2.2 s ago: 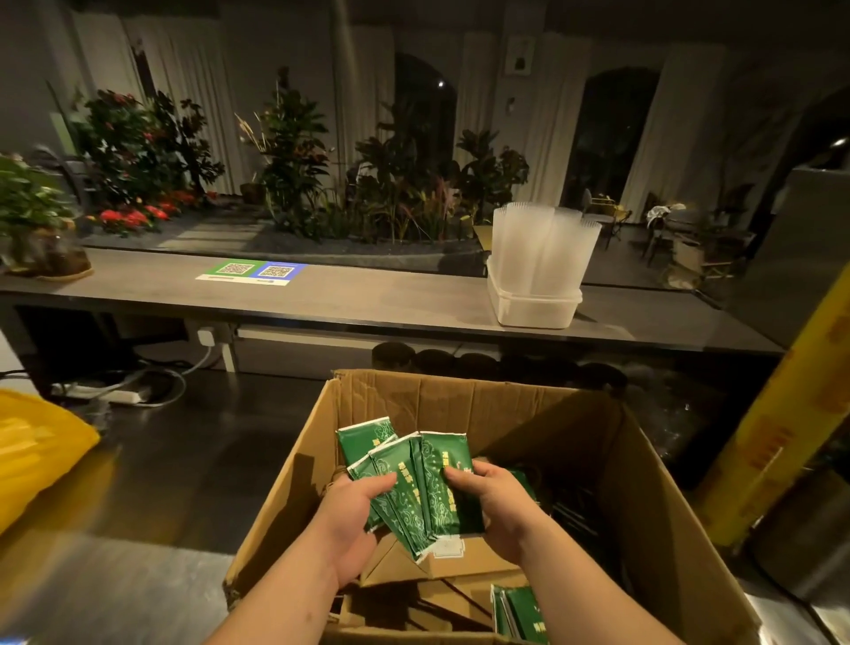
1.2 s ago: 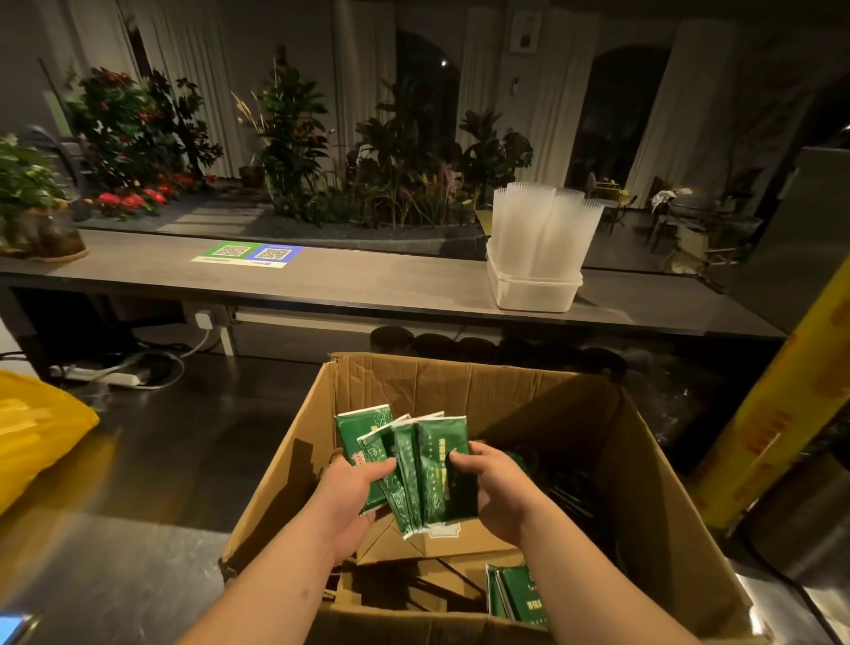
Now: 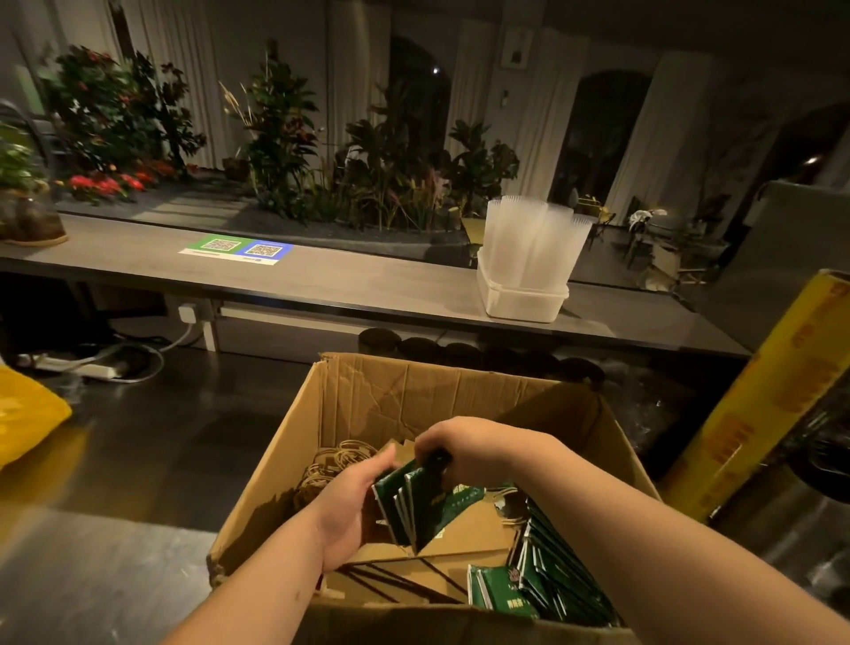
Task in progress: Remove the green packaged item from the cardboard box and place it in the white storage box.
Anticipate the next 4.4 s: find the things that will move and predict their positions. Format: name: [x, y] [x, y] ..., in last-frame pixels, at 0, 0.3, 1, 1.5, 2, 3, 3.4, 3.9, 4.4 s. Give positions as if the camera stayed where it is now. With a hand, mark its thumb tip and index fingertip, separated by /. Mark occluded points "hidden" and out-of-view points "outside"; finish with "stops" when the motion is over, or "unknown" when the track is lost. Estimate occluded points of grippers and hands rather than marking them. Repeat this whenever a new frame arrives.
stack of green packets: [412, 503] [394, 518] [371, 457] [369, 465] [365, 472] [372, 473] [374, 477] [367, 480] [365, 482]
green packet: hidden hidden [465, 474] [446, 498] [458, 453] hidden hidden hidden hidden
small bunch of green packets: [499, 592] [499, 592] [499, 592] [499, 592] [499, 592] [499, 592] [484, 580] [459, 513] [436, 534]
left hand: [398, 450]/[419, 477] [372, 424]/[424, 481] [388, 449]/[395, 434] [381, 454]/[389, 430] [358, 425]/[372, 423] [375, 447]/[392, 446] [378, 452]/[395, 452] [378, 453]/[395, 459] [376, 454]/[393, 465]
right hand: [443, 474]/[422, 467] [414, 476]/[373, 432] [487, 493]/[477, 448] [449, 476]/[446, 448] [467, 451]/[464, 441] [514, 580]/[485, 550] [480, 553]/[466, 529] [455, 475]/[448, 463] [445, 535]/[471, 493]

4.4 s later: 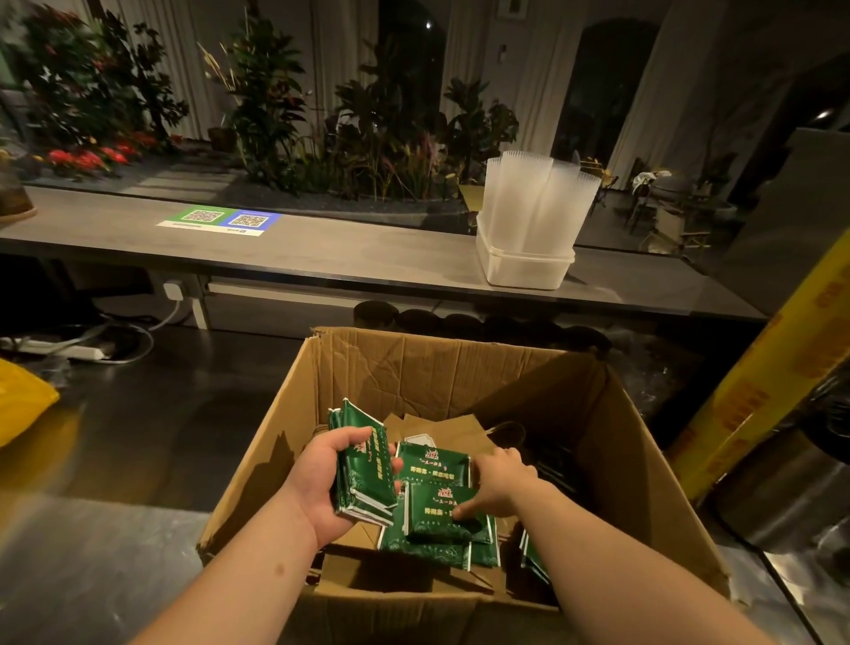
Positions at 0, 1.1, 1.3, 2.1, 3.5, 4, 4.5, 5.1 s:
stack of green packets: [363, 463] [380, 458] [356, 449] [369, 459] [377, 458] [364, 437] [364, 437] [386, 438]
left hand: [373, 433]/[392, 444] [384, 428]/[408, 439] [366, 414]/[379, 421] [384, 426]/[404, 441] [373, 411]/[410, 432] [361, 410]/[390, 412] [359, 409]/[387, 411] [381, 411]/[396, 417]
right hand: [448, 511]/[474, 467] [404, 405]/[412, 406] [443, 532]/[452, 496] [427, 412]/[427, 399] [382, 408]/[388, 396] [406, 408]/[416, 397] [453, 519]/[452, 505] [403, 415]/[419, 406]

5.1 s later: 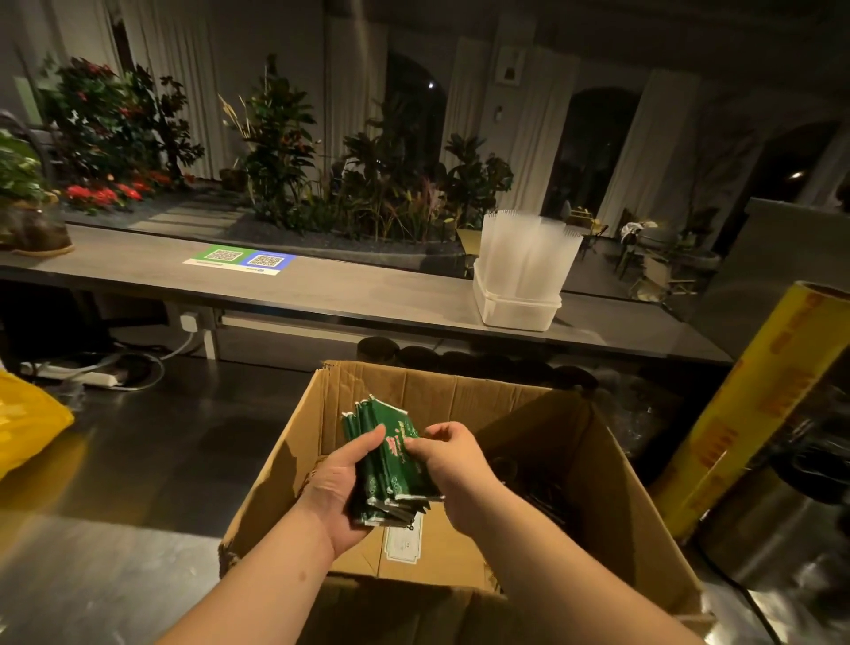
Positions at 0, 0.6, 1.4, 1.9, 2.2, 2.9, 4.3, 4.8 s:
stack of green packets: [390, 460] [454, 578] outside outside outside hidden hidden hidden
stack of green packets: hidden hidden hidden hidden hidden hidden [437, 448] [460, 468]
left hand: [388, 433]/[399, 442] [509, 570]/[458, 511] outside outside outside [465, 489]/[468, 492] [431, 430]/[457, 440] [445, 469]/[458, 456]
right hand: [406, 439]/[420, 432] [475, 541]/[476, 543] outside outside outside [560, 485]/[555, 476] [446, 450]/[464, 420] [487, 462]/[477, 463]

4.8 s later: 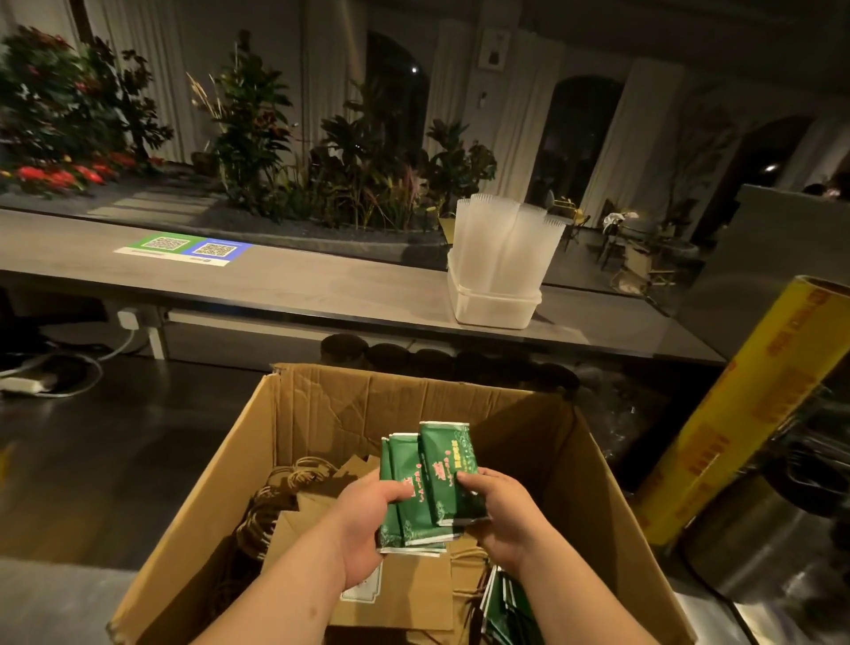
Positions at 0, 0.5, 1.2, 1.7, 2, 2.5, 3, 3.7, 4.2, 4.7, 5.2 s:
stack of green packets: [425, 489] [399, 493] [389, 493] [389, 500] [396, 495] [400, 492] [409, 494] [398, 488] [396, 491] [393, 492] [380, 487]
left hand: [408, 492]/[423, 476] [405, 469]/[429, 472] [395, 459]/[414, 463] [395, 469]/[416, 476] [389, 458]/[426, 475] [404, 489]/[422, 481] [410, 479]/[433, 477] [398, 458]/[420, 458] [393, 447]/[426, 457] [394, 451]/[425, 459] [386, 442]/[423, 473]
right hand: [456, 482]/[446, 482] [415, 487]/[403, 462] [500, 566]/[511, 529] [497, 516]/[481, 501] [440, 511]/[421, 481] [440, 471]/[439, 482] [443, 486]/[432, 488] [508, 528]/[530, 510] [502, 552]/[525, 519] [514, 478]/[511, 514] [368, 520]/[370, 489]

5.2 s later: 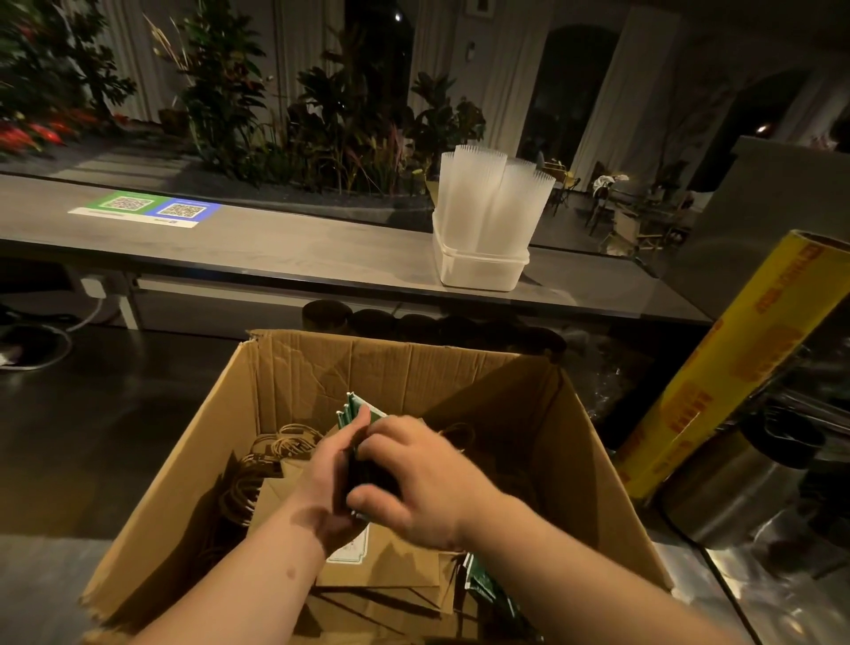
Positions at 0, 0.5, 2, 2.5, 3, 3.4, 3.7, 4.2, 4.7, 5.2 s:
stack of green packets: [361, 452] [372, 456] [379, 486] [382, 464] [384, 460] [379, 464] [379, 467] [376, 494] [382, 457] [379, 454]
small bunch of green packets: hidden hidden hidden hidden [519, 548] [496, 507] [475, 475] [404, 474] [415, 444] hidden
left hand: [367, 408]/[406, 437] [369, 413]/[396, 425] [372, 415]/[414, 448] [381, 421]/[413, 438] [378, 425]/[412, 431] [378, 422]/[412, 437] [382, 425]/[412, 440] [370, 417]/[421, 429] [364, 414]/[403, 421] [369, 419]/[397, 418]
right hand: [347, 486]/[351, 455] [518, 517]/[503, 486] [382, 460]/[358, 452] [519, 545]/[499, 518] [510, 524]/[506, 512] [486, 471]/[481, 471] [463, 431]/[453, 431] [377, 445]/[356, 423] [417, 432]/[431, 416] [407, 396]/[430, 400]

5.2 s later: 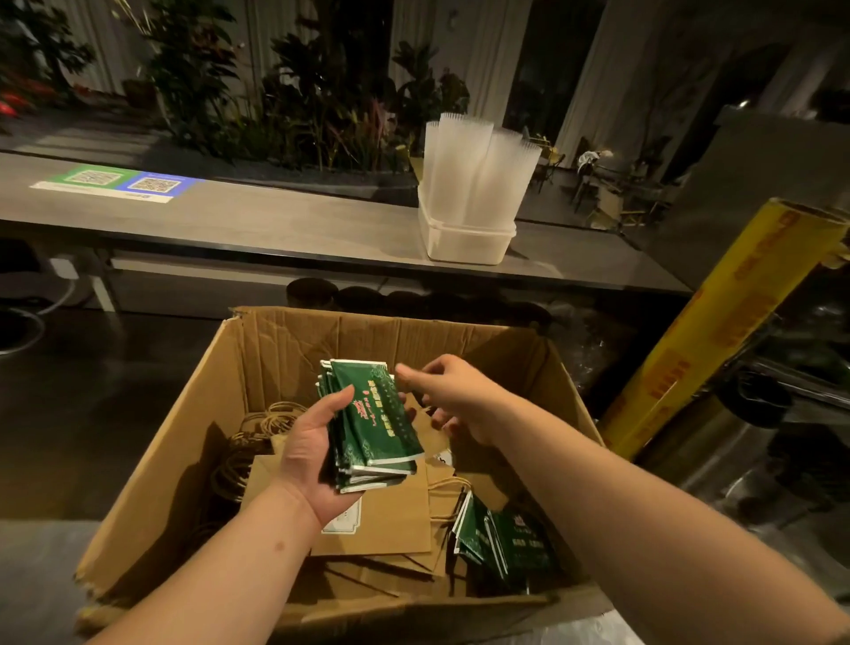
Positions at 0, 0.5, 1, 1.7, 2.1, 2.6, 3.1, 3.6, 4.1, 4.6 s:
stack of green packets: [371, 426] [372, 426] [374, 433] [380, 426] [427, 442] [527, 640] outside outside outside outside
left hand: [359, 391]/[388, 390] [359, 383]/[396, 393] [369, 391]/[400, 407] [385, 386]/[407, 406] [435, 392]/[450, 405] [528, 577]/[555, 601] [522, 632]/[531, 610] outside outside outside
right hand: [396, 368]/[420, 372] [522, 526]/[506, 509] [484, 432]/[473, 424] [379, 401]/[383, 399] [423, 439]/[418, 436] outside/[505, 543] outside/[521, 605] outside outside outside

